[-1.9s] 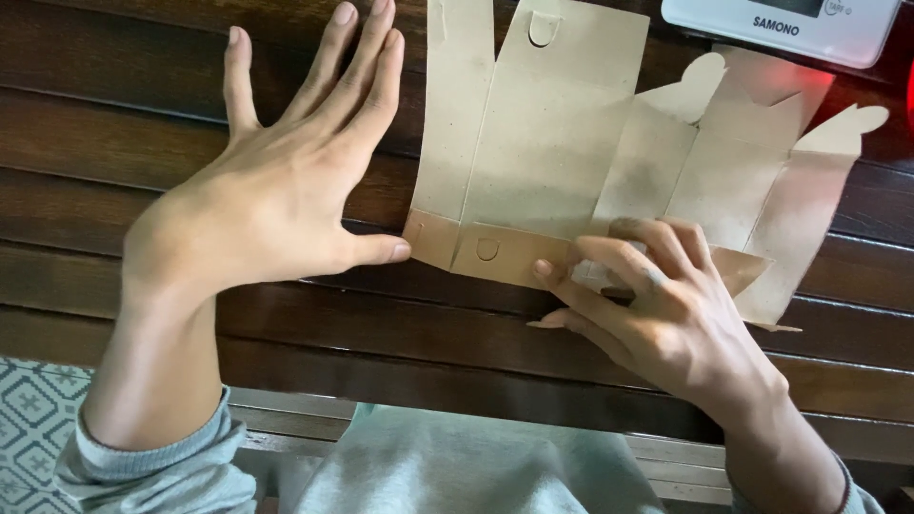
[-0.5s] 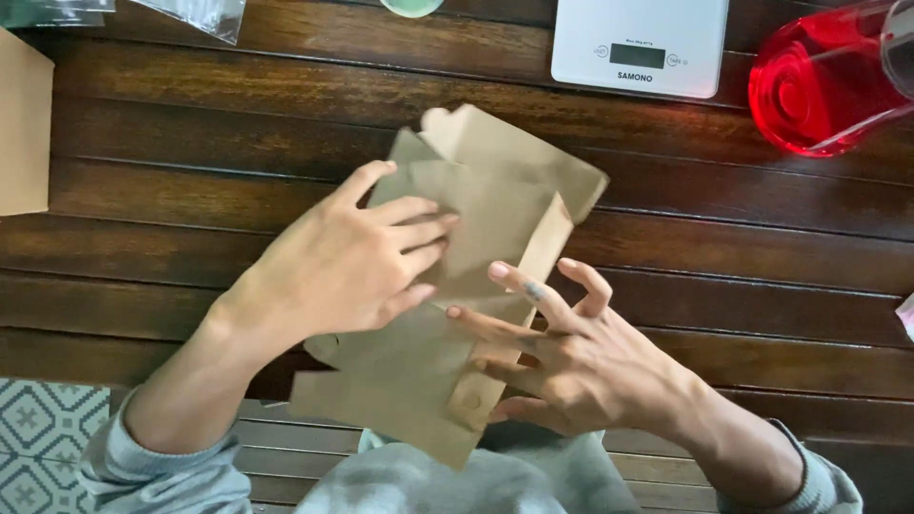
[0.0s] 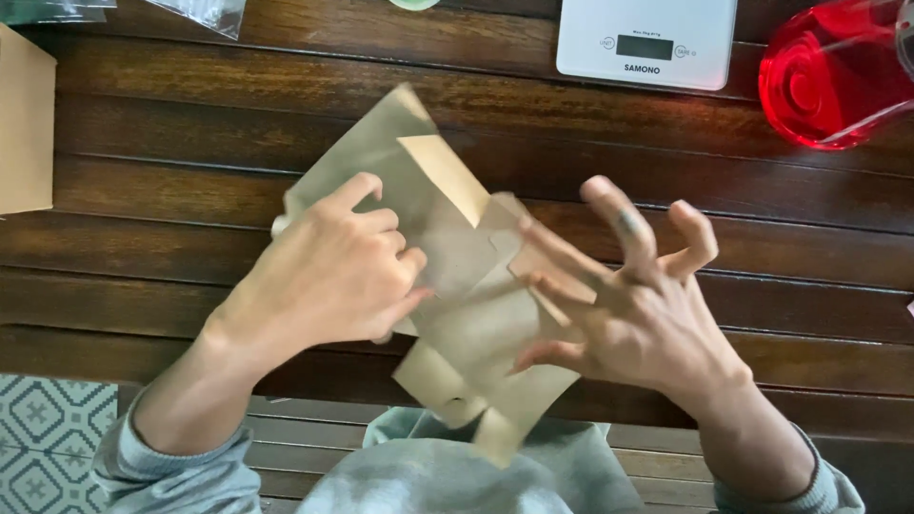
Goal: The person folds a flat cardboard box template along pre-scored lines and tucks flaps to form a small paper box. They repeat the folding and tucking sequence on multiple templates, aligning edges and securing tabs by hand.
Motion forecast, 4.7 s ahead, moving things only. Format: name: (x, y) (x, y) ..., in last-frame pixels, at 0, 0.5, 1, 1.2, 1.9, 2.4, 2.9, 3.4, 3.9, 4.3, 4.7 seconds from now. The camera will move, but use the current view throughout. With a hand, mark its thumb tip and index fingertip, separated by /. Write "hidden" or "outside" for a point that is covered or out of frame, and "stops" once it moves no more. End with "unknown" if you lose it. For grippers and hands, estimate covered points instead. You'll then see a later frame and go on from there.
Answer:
brown cardboard box template: (436, 268) (453, 273) (412, 231) (393, 209) (388, 200) (387, 197) (378, 199) (378, 198) (383, 197) stops
left hand: (430, 291)/(384, 273) (469, 304)/(505, 282) (436, 295)/(486, 242) (435, 271)/(459, 219) (485, 304)/(515, 272) (495, 305)/(528, 276) (484, 327)/(526, 282) (479, 351)/(509, 303) (487, 360)/(498, 313) (488, 358)/(505, 316) (487, 354)/(507, 317)
right hand: (506, 368)/(529, 270) (510, 338)/(526, 208) (548, 330)/(561, 193) (525, 338)/(558, 251) (543, 297)/(554, 268) (556, 263)/(558, 240) (549, 260)/(541, 247) (527, 340)/(525, 276) (528, 344)/(526, 266) (536, 347)/(540, 259) (545, 354)/(566, 260)

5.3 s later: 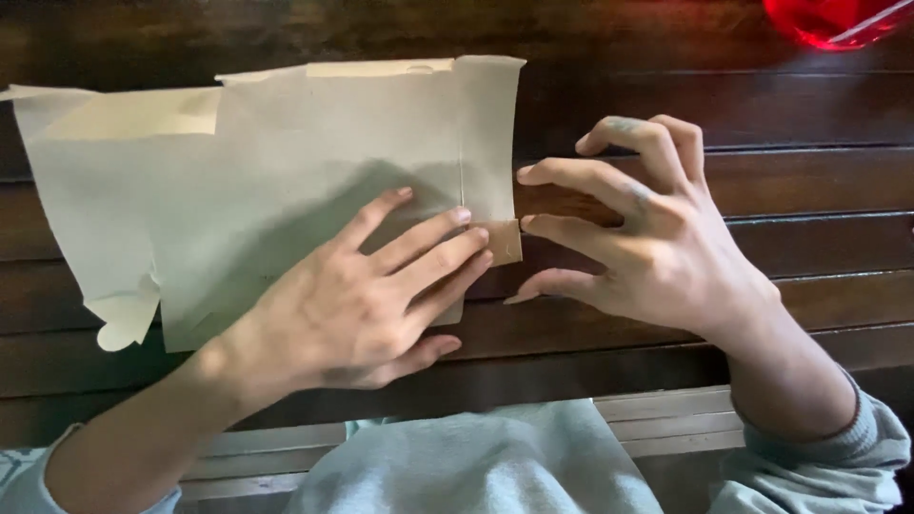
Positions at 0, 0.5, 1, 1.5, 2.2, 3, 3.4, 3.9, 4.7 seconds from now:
brown cardboard box template: (278, 193) (293, 189) (290, 190) (288, 191) (286, 193) (292, 191) (292, 185) (333, 197) (356, 202)
left hand: (463, 348)/(485, 257) (485, 340)/(503, 249) (476, 331)/(504, 251) (474, 324)/(497, 263) (463, 316)/(500, 256) (421, 307)/(435, 275) (384, 246)/(398, 234) (428, 250)/(431, 238) (401, 276)/(453, 242)
right hand: (504, 286)/(535, 225) (509, 298)/(527, 250) (507, 292)/(522, 238) (512, 285)/(512, 241) (513, 298)/(507, 258) (503, 311)/(515, 271) (492, 312)/(503, 271) (478, 320)/(499, 269) (439, 383)/(415, 284)

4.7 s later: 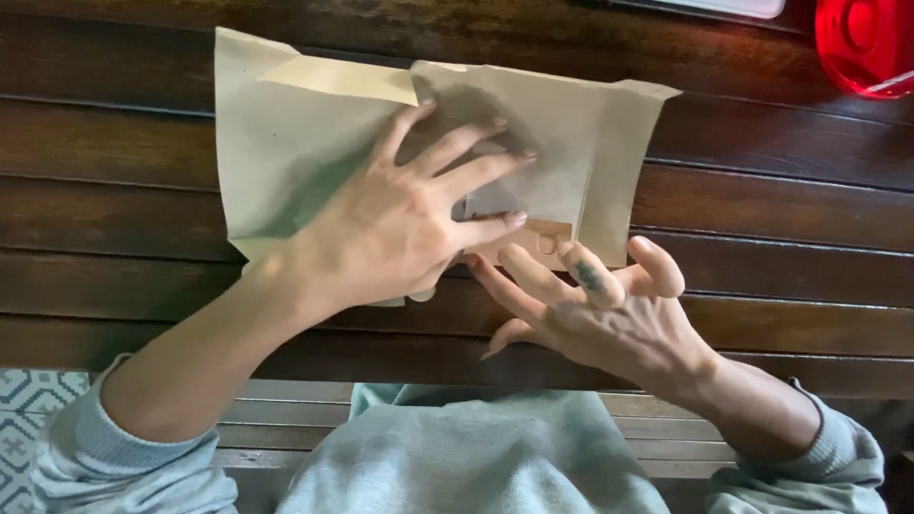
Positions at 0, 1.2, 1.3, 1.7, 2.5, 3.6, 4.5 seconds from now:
left hand: (460, 248)/(517, 219) (486, 256)/(523, 221) (486, 255)/(523, 221) (489, 270)/(527, 216) (429, 273)/(483, 197) (427, 241)/(473, 193) (432, 241)/(468, 197)
right hand: (478, 355)/(478, 253) (552, 353)/(559, 261) (554, 354)/(563, 262) (561, 307)/(574, 260) (569, 272)/(587, 260) (433, 336)/(419, 257) (439, 359)/(450, 260)

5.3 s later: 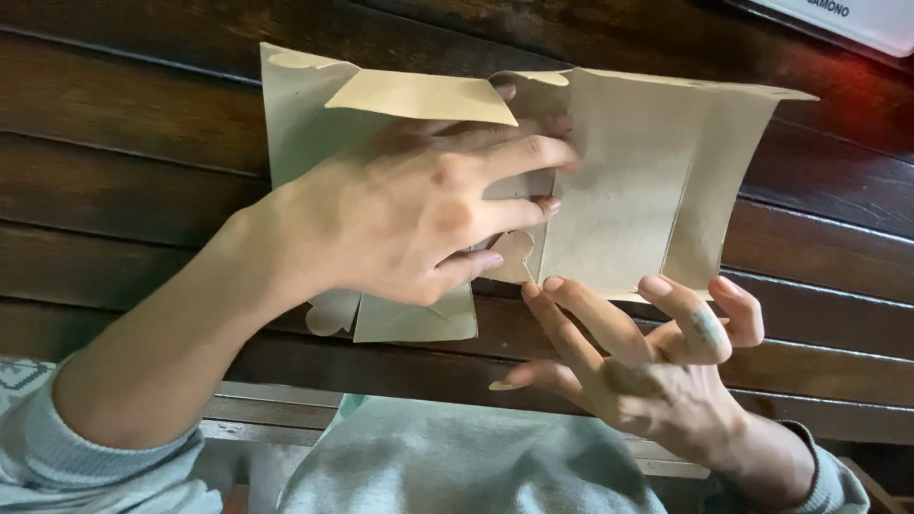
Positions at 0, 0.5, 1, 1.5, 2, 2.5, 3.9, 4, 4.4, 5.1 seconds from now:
brown cardboard box template: (514, 186) (518, 188) (520, 190) (523, 193) (527, 200) (562, 203) (616, 203) (612, 205) (602, 207) (601, 206)
left hand: (499, 254)/(538, 211) (518, 265)/(546, 208) (508, 254)/(541, 220) (507, 254)/(547, 218) (497, 322)/(564, 208) (507, 294)/(562, 228) (508, 240)/(571, 175) (507, 241)/(573, 180) (507, 245)/(557, 190) (508, 247)/(545, 191)
right hand: (490, 387)/(535, 288) (506, 384)/(536, 290) (503, 387)/(542, 293) (504, 383)/(535, 295) (518, 368)/(560, 307) (552, 331)/(597, 305) (548, 352)/(583, 336) (515, 364)/(546, 335) (461, 381)/(494, 269) (444, 384)/(474, 275)

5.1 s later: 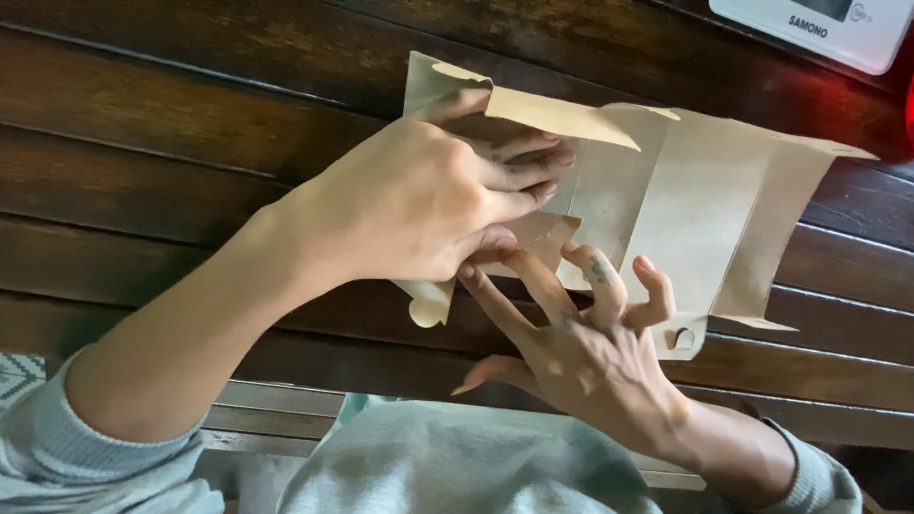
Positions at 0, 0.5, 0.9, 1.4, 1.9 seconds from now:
right hand: (448, 379)/(479, 272) (466, 381)/(490, 272) (494, 387)/(522, 275) (505, 391)/(540, 275) (506, 388)/(540, 275)

